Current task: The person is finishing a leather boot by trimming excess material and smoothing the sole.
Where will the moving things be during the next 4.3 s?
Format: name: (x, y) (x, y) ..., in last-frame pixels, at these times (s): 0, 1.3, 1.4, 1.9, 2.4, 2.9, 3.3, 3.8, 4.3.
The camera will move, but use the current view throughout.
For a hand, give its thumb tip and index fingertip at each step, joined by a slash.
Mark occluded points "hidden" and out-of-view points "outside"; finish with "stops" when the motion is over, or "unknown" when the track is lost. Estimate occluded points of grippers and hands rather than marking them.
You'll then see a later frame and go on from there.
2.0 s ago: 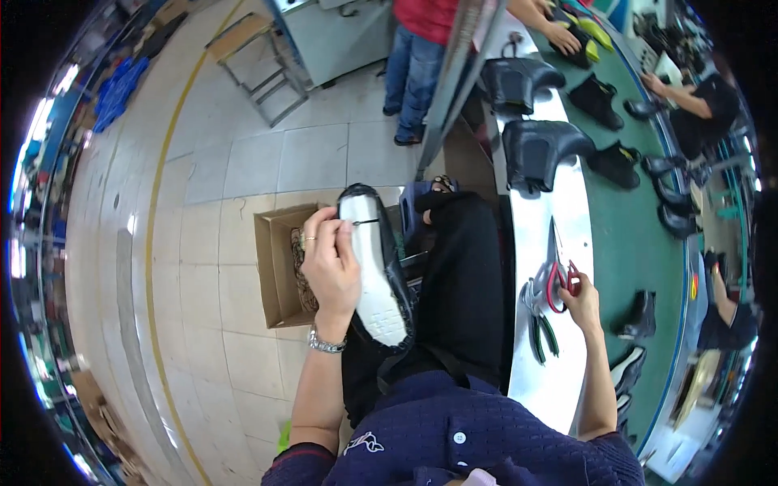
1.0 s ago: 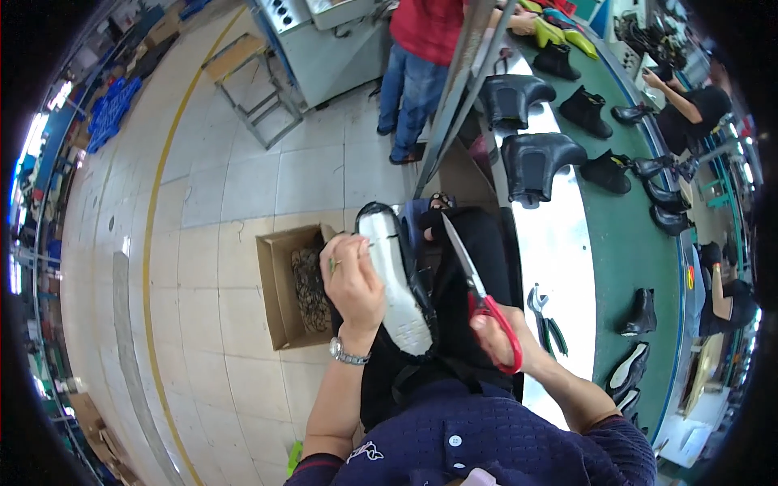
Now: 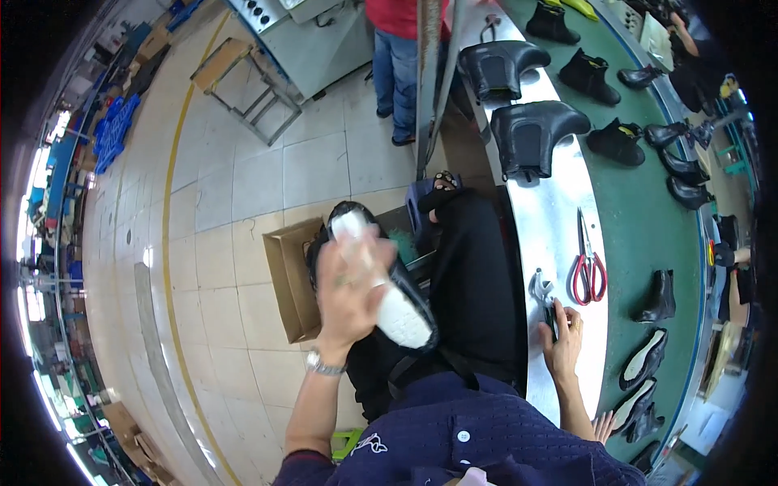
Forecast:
black leather boot with white insole: (387, 279) (416, 208) (417, 206) (405, 209) (398, 204) (388, 206) (386, 200) (392, 198) (375, 204)
green-handled lasting pliers: (548, 304) (452, 208) (452, 209) (434, 170) (463, 147) (422, 166) (411, 179) (397, 184) (387, 171)
left hand: (383, 280)/(370, 243) (420, 241)/(411, 184) (418, 242)/(410, 187) (422, 235)/(415, 192) (423, 229)/(414, 189) (418, 219)/(414, 193) (422, 215)/(414, 196) (406, 228)/(388, 188) (389, 236)/(366, 192)
right hand: (542, 327)/(558, 301) (462, 234)/(455, 198) (461, 238)/(456, 199) (456, 203)/(442, 155) (465, 195)/(460, 150) (449, 200)/(432, 147) (443, 207)/(427, 154) (436, 208)/(415, 154) (411, 209)/(397, 153)

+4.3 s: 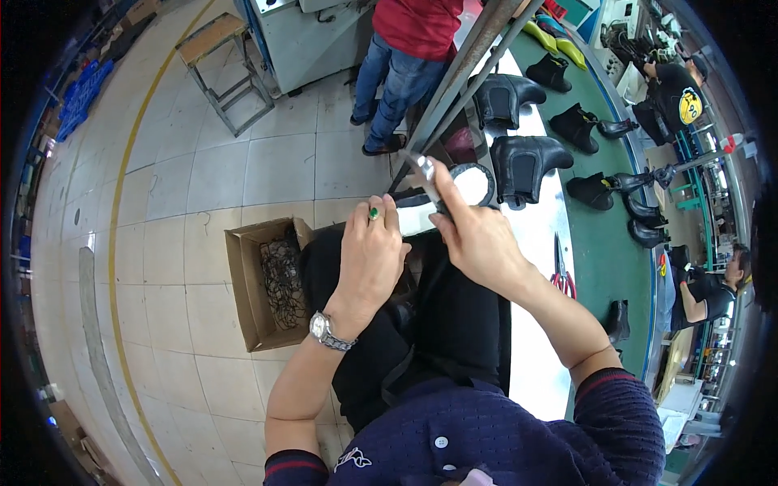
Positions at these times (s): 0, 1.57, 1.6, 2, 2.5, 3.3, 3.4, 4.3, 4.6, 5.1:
black leather boot with white insole: (416, 214) (390, 286) (390, 284) (389, 282) (389, 285) (384, 287) (386, 286) (383, 276) (386, 283) (384, 286)
green-handled lasting pliers: (430, 182) (400, 305) (401, 304) (404, 294) (362, 247) (397, 281) (413, 304) (364, 313) (368, 345) (371, 373)
left hand: (401, 246)/(387, 198) (375, 311)/(358, 281) (375, 309)/(357, 276) (372, 272)/(363, 247) (375, 273)/(360, 251) (362, 300)/(364, 270) (343, 300)/(374, 277) (396, 319)/(367, 280) (413, 347)/(409, 321) (401, 353)/(400, 328)
right hand: (439, 223)/(436, 165) (434, 324)/(389, 292) (435, 325)/(390, 293) (445, 303)/(393, 282) (407, 250)/(351, 227) (454, 279)/(394, 271) (461, 288)/(398, 295) (422, 300)/(355, 295) (429, 319)/(354, 324) (424, 350)/(365, 341)

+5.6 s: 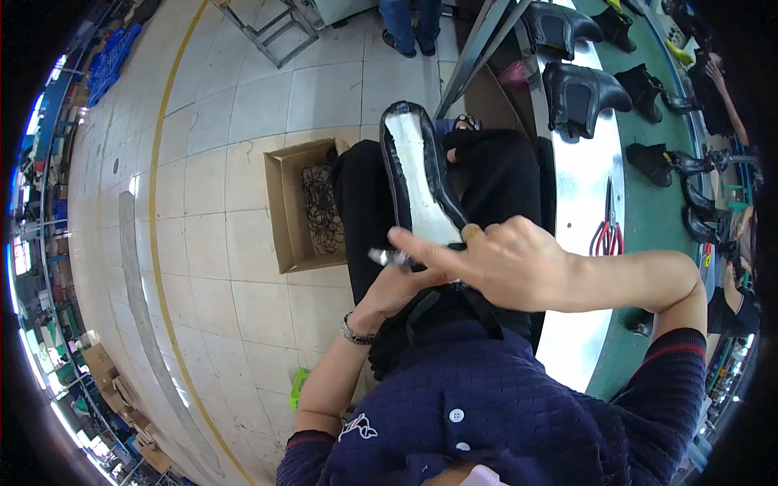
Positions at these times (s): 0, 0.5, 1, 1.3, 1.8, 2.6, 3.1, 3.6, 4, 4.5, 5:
black leather boot with white insole: (423, 198) (425, 198) (456, 228) (460, 247) (463, 273) (454, 251) (457, 271) (456, 257) (456, 245) (451, 253) (448, 237)
green-handled lasting pliers: (404, 258) (524, 209) (543, 284) (518, 302) (503, 317) (504, 291) (501, 298) (501, 287) (493, 272) (562, 276) (561, 291)
left hand: (436, 273)/(444, 253) (418, 171)/(422, 165) (466, 289)/(421, 190) (446, 288)/(426, 198) (478, 250)/(463, 233) (450, 208)/(452, 217) (460, 231)/(459, 230) (456, 211)/(456, 211) (454, 196)/(453, 214) (446, 202)/(444, 190) (439, 275)/(423, 224)
right hand: (465, 264)/(397, 241) (519, 241)/(521, 191) (530, 301)/(528, 283) (511, 280)/(503, 312) (487, 307)/(518, 342) (483, 273)/(512, 312) (478, 298)/(527, 322) (473, 283)/(520, 314) (479, 270)/(517, 298) (558, 286)/(566, 269) (451, 289)/(469, 225)

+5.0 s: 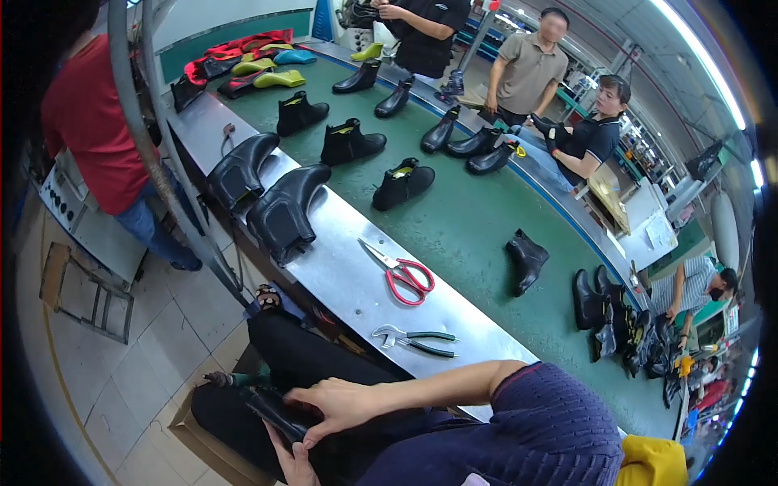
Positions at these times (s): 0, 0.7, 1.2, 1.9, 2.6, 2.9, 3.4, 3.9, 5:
black leather boot with white insole: (277, 413) (279, 425) (272, 381) (313, 338) (312, 314) (340, 310) (288, 287) (304, 385) (327, 404)
left hand: (294, 440)/(265, 415) (320, 447)/(273, 425) (309, 423)/(276, 387) (338, 378)/(304, 346) (305, 360)/(284, 322) (292, 318)/(279, 278) (304, 315)/(266, 258) (280, 376)/(228, 335) (318, 405)/(281, 374)
right hand: (307, 442)/(284, 392) (307, 443)/(262, 397) (292, 395)/(268, 347) (326, 325)/(313, 321) (340, 317)/(322, 334) (347, 320)/(340, 314) (387, 378)/(373, 312) (373, 426)/(342, 370) (326, 380)/(298, 350)

